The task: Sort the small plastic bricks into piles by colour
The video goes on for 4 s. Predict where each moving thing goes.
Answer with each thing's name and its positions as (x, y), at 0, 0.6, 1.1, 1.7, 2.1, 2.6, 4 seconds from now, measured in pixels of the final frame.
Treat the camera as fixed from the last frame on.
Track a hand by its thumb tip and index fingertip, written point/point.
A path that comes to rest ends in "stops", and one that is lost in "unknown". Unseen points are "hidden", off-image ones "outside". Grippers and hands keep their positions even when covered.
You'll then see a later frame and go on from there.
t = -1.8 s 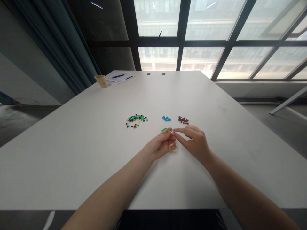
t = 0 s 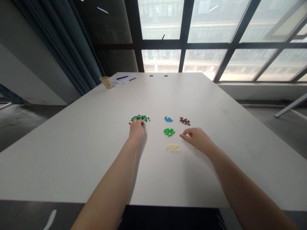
small green brick: hidden (148, 127) (147, 126) (173, 130) (174, 135) (174, 133) (175, 132)
left hand: (140, 126)/(145, 126) (141, 126)/(144, 127) (147, 127)/(148, 127) (174, 132)/(174, 131) (176, 133)/(175, 131) (175, 134)/(175, 130) (146, 126)/(149, 127)
right hand: (181, 135)/(183, 139) (181, 135)/(183, 139) (181, 135)/(182, 139) (177, 136)/(174, 131) (177, 136)/(174, 134) (177, 135)/(174, 131) (177, 132)/(176, 132)

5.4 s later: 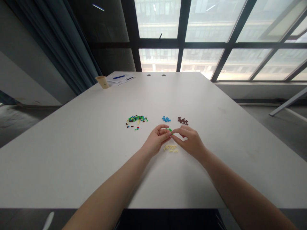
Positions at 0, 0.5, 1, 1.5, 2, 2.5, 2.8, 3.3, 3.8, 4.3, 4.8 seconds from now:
small brown brick: (171, 134) (173, 133) (173, 133) (173, 130) (180, 125) (189, 124) (189, 123) (188, 124) hidden hidden hidden
left hand: (173, 133)/(168, 128) (172, 132)/(171, 130) (172, 132)/(172, 131) (171, 134)/(172, 130) (166, 128)/(166, 127) (140, 130)/(139, 127) (138, 129)/(141, 128) (143, 127)/(145, 123) (169, 131)/(164, 126) (172, 134)/(167, 131) (138, 128)/(140, 124)
right hand: (173, 135)/(172, 135) (175, 134)/(173, 134) (175, 134)/(172, 134) (175, 137)/(174, 132) (184, 126)/(182, 126) (190, 124)/(190, 124) (192, 125)/(189, 124) (192, 123)/(189, 122) (176, 134)/(172, 132) (173, 135)/(170, 134) (176, 132)/(175, 132)

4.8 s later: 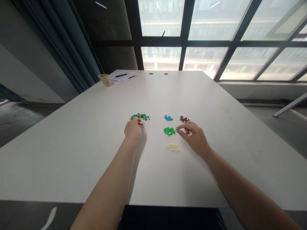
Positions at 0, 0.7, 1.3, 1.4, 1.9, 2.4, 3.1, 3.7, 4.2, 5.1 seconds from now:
small blue brick: (176, 130) (172, 134) (172, 134) (172, 133) (171, 117) (170, 118) hidden hidden hidden hidden
left hand: (139, 125)/(141, 122) (173, 130)/(177, 135) (172, 132)/(175, 133) (173, 131)/(176, 134) (138, 125)/(142, 124) (137, 125)/(141, 126) (155, 122)/(153, 119) (170, 129)/(169, 128) (171, 130)/(171, 130) (175, 131)/(171, 130)
right hand: (178, 130)/(177, 130) (176, 133)/(173, 132) (176, 134)/(172, 132) (176, 133)/(171, 133) (174, 116)/(172, 117) (176, 117)/(173, 117) (182, 126)/(178, 125) (178, 130)/(173, 129) (175, 132)/(172, 130) (176, 133)/(172, 132)

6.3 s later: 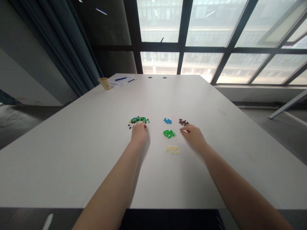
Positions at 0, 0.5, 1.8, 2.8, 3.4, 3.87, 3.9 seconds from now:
small red brick: hidden (157, 128) (176, 133) (206, 139) stops
tiny green brick: (142, 128) (142, 128) (142, 128) hidden (170, 130) (175, 132) (175, 132)
left hand: (143, 128)/(147, 129) (157, 129)/(158, 129) (172, 133)/(171, 127) (142, 129)/(145, 130) (171, 132)/(168, 126) (176, 136)/(174, 127) (176, 136)/(174, 127)
right hand: (182, 130)/(179, 131) (180, 132)/(177, 132) (179, 132)/(176, 131) (208, 134)/(208, 134) (180, 133)/(178, 131) (177, 136)/(174, 135) (177, 136)/(174, 135)

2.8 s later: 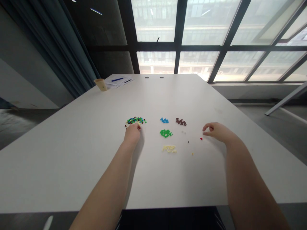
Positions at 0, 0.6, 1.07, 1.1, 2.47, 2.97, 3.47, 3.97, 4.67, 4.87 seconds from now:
tiny green brick: hidden (164, 129) (169, 132) (169, 132) (170, 137) hidden hidden hidden hidden hidden
left hand: (138, 130)/(141, 130) (166, 132)/(164, 126) (171, 136)/(169, 127) (171, 136)/(169, 127) unknown
right hand: (204, 133)/(204, 132) (175, 132)/(173, 131) (172, 135)/(169, 135) (172, 135)/(169, 135) (171, 136)/(170, 139) (178, 129)/(175, 129) (179, 129)/(175, 129) (178, 129)/(175, 130) (171, 134)/(169, 133) (172, 133)/(170, 133)

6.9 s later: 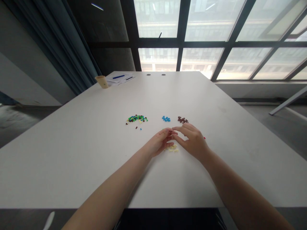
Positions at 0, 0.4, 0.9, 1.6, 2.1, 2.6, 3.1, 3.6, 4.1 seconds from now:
small brown brick: (172, 130) (172, 133) (192, 121) (190, 120) hidden hidden hidden hidden hidden
small brown brick: (136, 128) (136, 128) hidden hidden (164, 127) (167, 130) (170, 130) stops
left hand: (170, 129)/(174, 132) (171, 129)/(176, 133) (140, 128)/(140, 126) (140, 129)/(143, 128) (164, 127)/(162, 125) (167, 127)/(165, 128) (169, 129)/(166, 129) (168, 127)/(171, 131) (170, 129)/(173, 133)
right hand: (175, 133)/(172, 131) (175, 133)/(171, 132) (195, 122)/(194, 122) (194, 123)/(189, 121) (173, 133)/(169, 132) (171, 135)/(169, 133) (173, 133)/(170, 133) stops

